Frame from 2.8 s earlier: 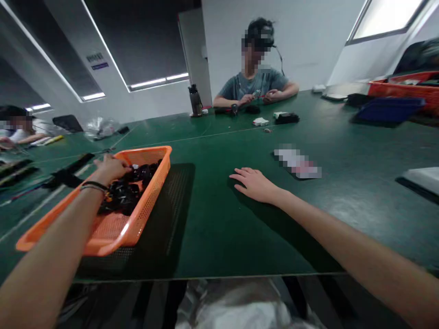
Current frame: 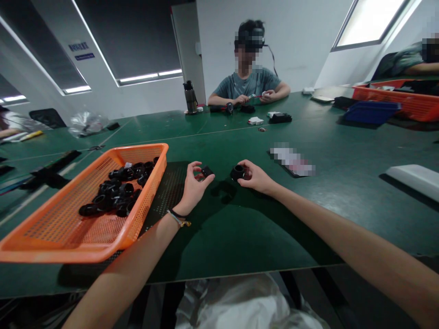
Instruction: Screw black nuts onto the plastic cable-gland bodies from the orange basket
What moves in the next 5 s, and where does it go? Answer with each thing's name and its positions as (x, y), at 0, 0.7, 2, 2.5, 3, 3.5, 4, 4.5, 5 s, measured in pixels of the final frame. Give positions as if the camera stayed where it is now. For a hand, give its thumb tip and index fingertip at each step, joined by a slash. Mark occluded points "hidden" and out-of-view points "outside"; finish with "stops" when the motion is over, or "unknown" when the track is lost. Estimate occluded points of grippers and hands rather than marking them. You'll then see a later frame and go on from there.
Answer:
black plastic cable-gland body: (205, 172) (219, 177) stops
black plastic gland nut: (237, 173) (229, 177) stops
left hand: (213, 176)/(203, 165) (222, 182)/(218, 173) (223, 183)/(223, 173) (223, 184)/(224, 173) (224, 185)/(225, 173) (224, 186)/(225, 174) (225, 186)/(225, 174) (225, 186)/(225, 173) (224, 184)/(221, 174)
right hand: (237, 181)/(236, 170) (232, 184)/(228, 172) (231, 184)/(225, 175) (231, 186)/(225, 175) (232, 188)/(229, 177) (231, 186)/(228, 177) (231, 184)/(227, 179) (234, 186)/(228, 175) (233, 185)/(229, 174)

